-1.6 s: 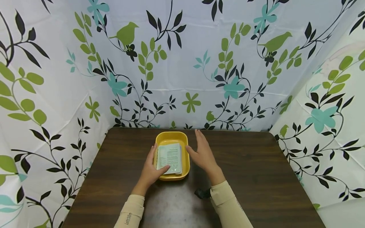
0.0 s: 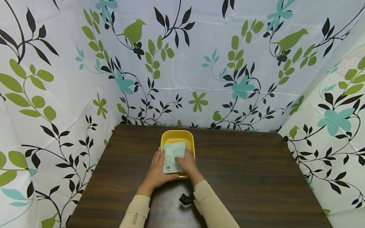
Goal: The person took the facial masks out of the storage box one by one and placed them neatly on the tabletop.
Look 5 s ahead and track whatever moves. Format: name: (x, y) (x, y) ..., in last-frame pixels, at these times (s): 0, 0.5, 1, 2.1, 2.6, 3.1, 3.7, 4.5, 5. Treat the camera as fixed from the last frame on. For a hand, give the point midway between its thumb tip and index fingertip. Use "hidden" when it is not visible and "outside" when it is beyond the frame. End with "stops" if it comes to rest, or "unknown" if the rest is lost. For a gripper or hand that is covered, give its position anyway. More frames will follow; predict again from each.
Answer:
mint green facial mask packet: (174, 157) (174, 157) (172, 157) (184, 146) (198, 138) (208, 149) (207, 155) stops
right hand: (176, 153) (173, 152) (174, 152) (189, 142) (205, 135) (213, 146) (212, 153) (214, 153) (218, 146)

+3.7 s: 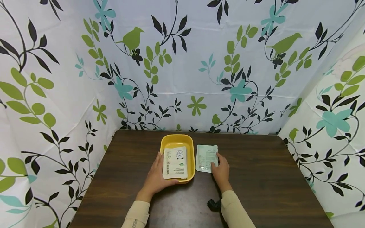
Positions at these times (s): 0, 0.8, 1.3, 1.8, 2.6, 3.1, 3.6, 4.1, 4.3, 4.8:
cream facial mask packet: (175, 163) (175, 163) (175, 163) (175, 163) (175, 163) (168, 164) (166, 163) (166, 164) (164, 165) (162, 165)
right hand: (211, 157) (214, 156) (217, 150) (206, 133) (178, 148) (176, 154) stops

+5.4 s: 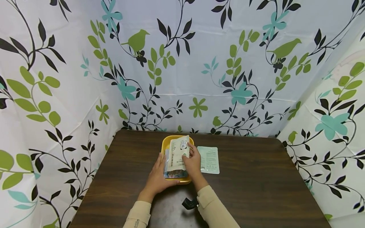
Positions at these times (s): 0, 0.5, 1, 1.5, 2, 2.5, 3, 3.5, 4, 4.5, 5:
cream facial mask packet: (179, 153) (191, 142) (207, 137) (222, 148) (224, 159) (223, 161) stops
right hand: (182, 149) (196, 138) (214, 134) (228, 144) (227, 155) (226, 158) (226, 159) (227, 159) (227, 156) (222, 137) (195, 133)

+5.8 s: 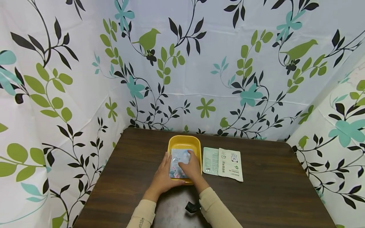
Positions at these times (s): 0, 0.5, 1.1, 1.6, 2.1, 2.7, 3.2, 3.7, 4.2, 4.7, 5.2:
blue floral facial mask packet: (181, 163) (180, 162) (179, 162) (180, 160) (194, 145) (218, 140) (239, 143) (249, 159) (249, 167) stops
right hand: (181, 156) (181, 154) (180, 155) (183, 153) (199, 140) (224, 135) (244, 139) (254, 153) (252, 162) (251, 165) (251, 165)

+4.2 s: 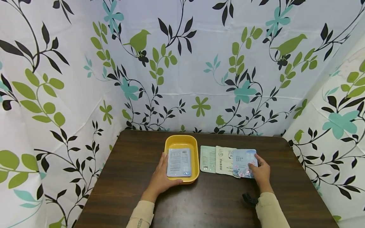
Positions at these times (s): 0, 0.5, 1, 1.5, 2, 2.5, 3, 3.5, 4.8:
right hand: (249, 159) (248, 162) (248, 162) (251, 161) (254, 154) (240, 136) (212, 131) (188, 144) (179, 154)

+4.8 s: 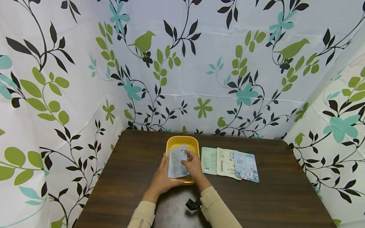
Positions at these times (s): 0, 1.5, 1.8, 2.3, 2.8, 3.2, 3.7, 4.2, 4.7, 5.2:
silvery blue facial mask packet: (179, 161) (185, 152) (193, 150) (206, 151) (216, 162) (212, 174) (213, 177) stops
right hand: (180, 155) (189, 147) (197, 144) (211, 146) (219, 157) (214, 168) (215, 172) (216, 173) (215, 174) (221, 162)

